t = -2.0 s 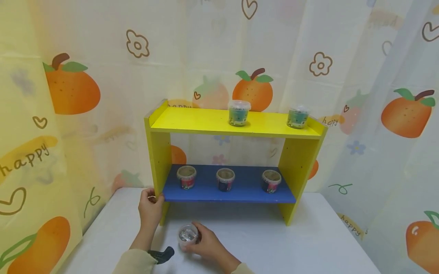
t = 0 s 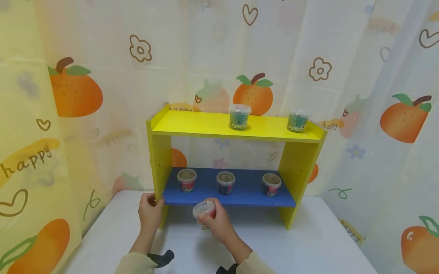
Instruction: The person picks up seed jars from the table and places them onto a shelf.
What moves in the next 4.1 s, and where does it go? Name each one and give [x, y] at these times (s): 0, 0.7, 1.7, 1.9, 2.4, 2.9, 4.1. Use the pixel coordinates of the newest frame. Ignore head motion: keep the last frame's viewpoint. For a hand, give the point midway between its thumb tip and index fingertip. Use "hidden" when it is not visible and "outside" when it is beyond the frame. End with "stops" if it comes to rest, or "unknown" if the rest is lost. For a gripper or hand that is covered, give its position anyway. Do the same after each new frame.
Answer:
clear seed jar with red label: [204, 214] [212, 154] [194, 121] [194, 119] [191, 117] [187, 115] [186, 115]
right hand: [198, 207] [207, 145] [190, 113] [189, 112] [186, 112] [182, 109] [186, 111]

